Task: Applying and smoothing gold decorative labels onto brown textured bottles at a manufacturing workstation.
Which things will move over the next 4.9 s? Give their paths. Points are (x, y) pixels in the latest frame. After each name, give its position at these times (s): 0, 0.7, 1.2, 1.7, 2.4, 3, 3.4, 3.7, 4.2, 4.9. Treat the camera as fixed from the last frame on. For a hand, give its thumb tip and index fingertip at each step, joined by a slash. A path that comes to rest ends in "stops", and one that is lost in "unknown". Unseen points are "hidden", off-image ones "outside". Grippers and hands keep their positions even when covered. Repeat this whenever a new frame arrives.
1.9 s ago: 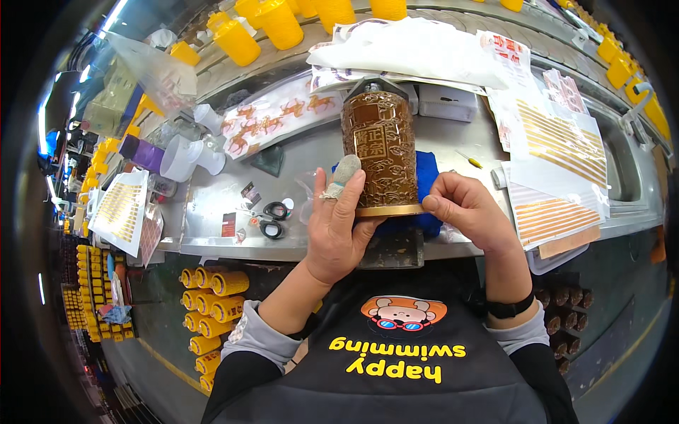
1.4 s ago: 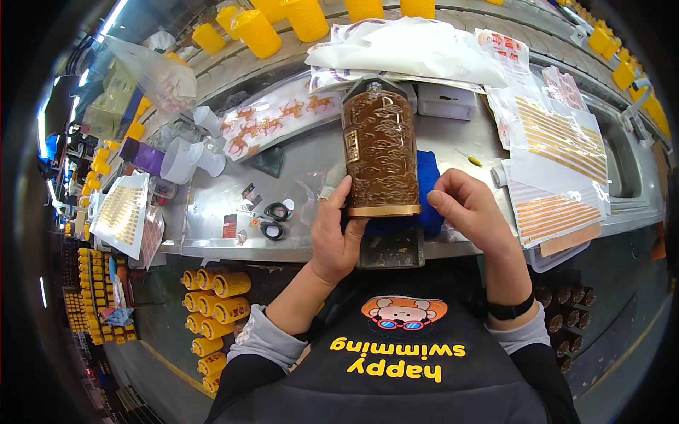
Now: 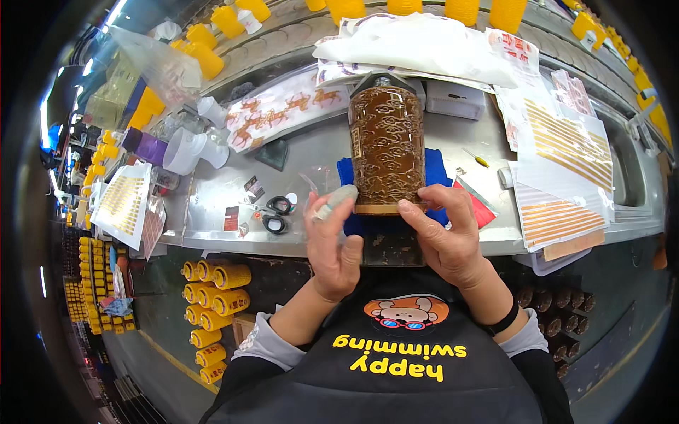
red squeegee: (474, 205) hidden hidden hidden (446, 213) (434, 217) (423, 215) (426, 216) (436, 215) (435, 217)
left hand: (360, 236)/(348, 199) (380, 235)/(398, 224) (383, 228)/(398, 218) (386, 224)/(401, 216) (386, 214)/(381, 172) (386, 231)/(386, 216) (385, 213)/(385, 179) (392, 211)/(369, 159) stops
right hand: (419, 226)/(402, 206) (441, 214)/(449, 180) (447, 221)/(449, 187) (467, 206)/(461, 177) (436, 190)/(443, 175) (427, 196)/(433, 181) (418, 199)/(425, 180) (418, 195)/(427, 179) (426, 197)/(432, 182) (428, 198)/(434, 183)

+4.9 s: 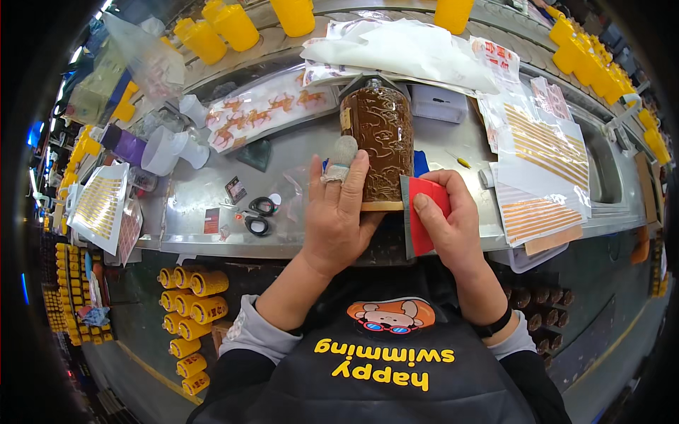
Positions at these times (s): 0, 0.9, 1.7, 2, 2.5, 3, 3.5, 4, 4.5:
red squeegee: (423, 215) (444, 215) (435, 217) (436, 216) (432, 217) (426, 213) (406, 217) (407, 221) (430, 218)
left hand: (379, 205)/(356, 158) (377, 206)/(389, 181) (363, 219)/(362, 203) (372, 223)/(383, 222) (366, 220)/(368, 209) (377, 208)/(391, 188) (372, 207)/(370, 170) (360, 211)/(344, 178) (385, 224)/(398, 217)
right hand: (416, 196)/(421, 183) (441, 197)/(444, 182) (430, 199)/(432, 184) (434, 197)/(435, 183) (426, 202)/(428, 185) (424, 195)/(426, 180) (405, 200)/(410, 182) (403, 209)/(407, 189) (424, 198)/(427, 183)

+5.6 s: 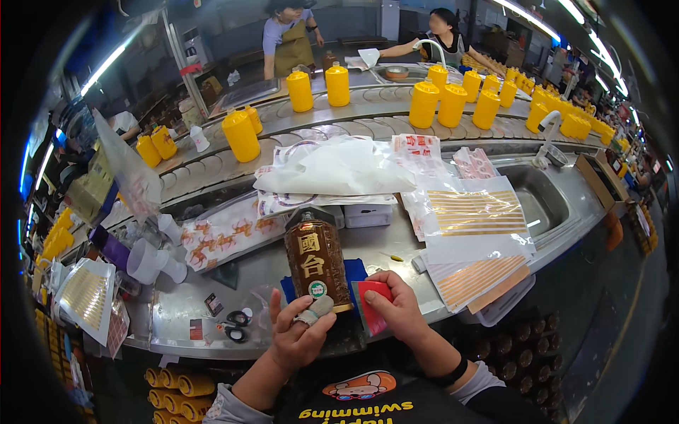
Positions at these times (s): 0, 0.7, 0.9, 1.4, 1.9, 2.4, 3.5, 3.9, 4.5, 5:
brown textured bottle: (316, 262) (318, 258) (318, 259) (317, 259) (320, 262) (323, 263) (331, 269) (294, 280) (282, 264) (274, 253)
red squeegee: (372, 307) (379, 303) (376, 305) (347, 313) (363, 314) (376, 305) hidden hidden hidden hidden
left hand: (321, 322)/(330, 319) (317, 321)/(324, 315) (318, 327)/(326, 324) (325, 312)/(310, 281) (319, 311)/(297, 282) (321, 314)/(295, 284) (310, 213)/(320, 227) (235, 239)/(250, 236) (255, 247)/(242, 247) outside
right hand: (366, 295)/(367, 283) (372, 291)/(372, 280) (370, 291)/(370, 280) (345, 306)/(347, 292) (356, 303)/(358, 292) (368, 295)/(369, 281) (363, 329)/(354, 277) (343, 290)/(330, 253) (276, 234)/(258, 214) (268, 193)/(271, 181)

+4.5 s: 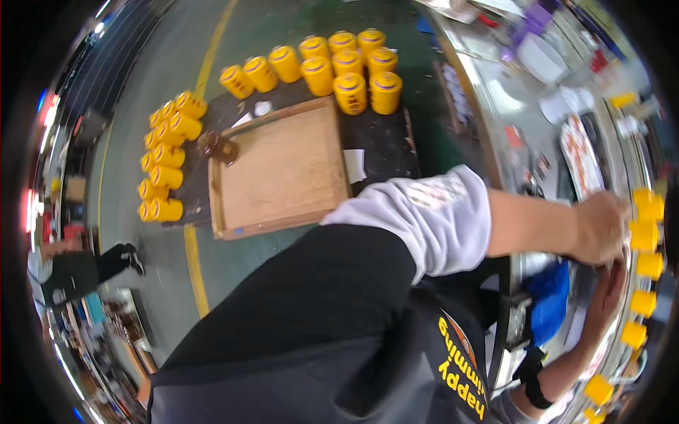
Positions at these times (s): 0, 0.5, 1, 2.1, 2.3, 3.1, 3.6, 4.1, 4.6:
brown textured bottle: (580, 265) (582, 248) (604, 182) (541, 95) stops
brown textured bottle: (219, 147) (226, 152) (220, 154) (566, 270) (566, 315) (578, 317) (579, 308) stops
left hand: (613, 263)/(609, 238) (209, 133)/(202, 131) (205, 143)/(198, 145) (606, 219)/(602, 217) (617, 281)/(610, 285) (603, 282)/(600, 275) (542, 321)/(581, 289) (541, 318)/(576, 283) (540, 317)/(572, 276)
right hand: (608, 271)/(621, 251) (628, 260)/(629, 254) (642, 186)/(645, 190) (541, 321)/(576, 307) (526, 352)/(558, 349) (532, 335)/(561, 342) (536, 327)/(568, 337) (532, 327)/(565, 334) (528, 328)/(561, 334)

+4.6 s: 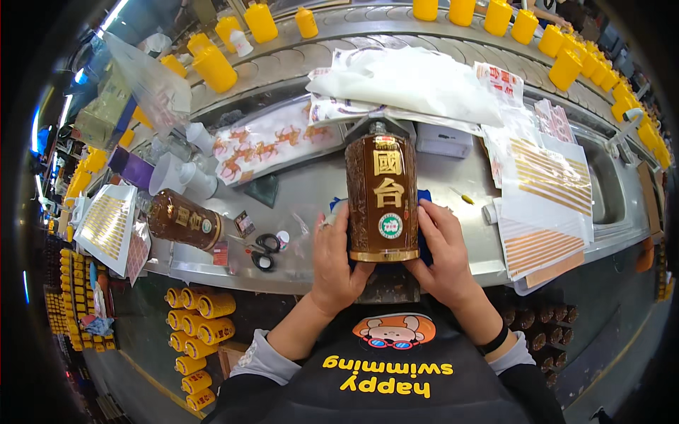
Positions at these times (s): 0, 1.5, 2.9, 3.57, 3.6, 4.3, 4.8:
left hand: (383, 258)/(342, 205) (382, 258)/(342, 204) (379, 250)/(341, 200) (376, 248)/(337, 195) (376, 248)/(337, 195) (381, 253)/(339, 198) (373, 247)/(343, 197)
right hand: (408, 256)/(421, 209) (413, 260)/(421, 212) (404, 254)/(417, 209) (544, 213)/(545, 200) (546, 214)/(546, 201) (551, 219)/(551, 207) (553, 217)/(555, 213)

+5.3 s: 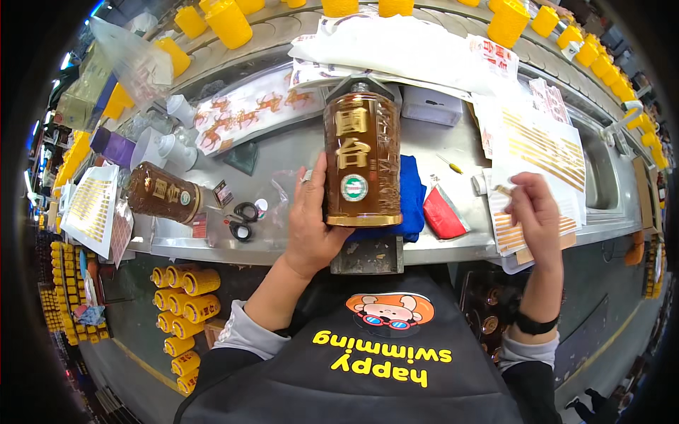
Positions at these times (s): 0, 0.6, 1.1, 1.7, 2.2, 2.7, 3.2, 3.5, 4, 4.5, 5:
gold label strip: (503, 191) (478, 215) (479, 215) (448, 225) (415, 230) (396, 227) (386, 221) stops
left hand: (366, 219)/(322, 156) (359, 221)/(325, 164) (356, 215)/(329, 168) (369, 215)/(340, 147) (382, 257)/(363, 162) (369, 227)/(360, 225) (347, 221)/(333, 222) stops
right hand: (516, 192)/(510, 182) (397, 220)/(405, 216) (397, 218)/(405, 217) (460, 226)/(450, 206) (440, 230)/(420, 224) (413, 232)/(405, 212) (397, 223)/(408, 229) (399, 219)/(410, 227) (404, 217)/(410, 224) (401, 219)/(408, 224) (396, 221)/(407, 224)

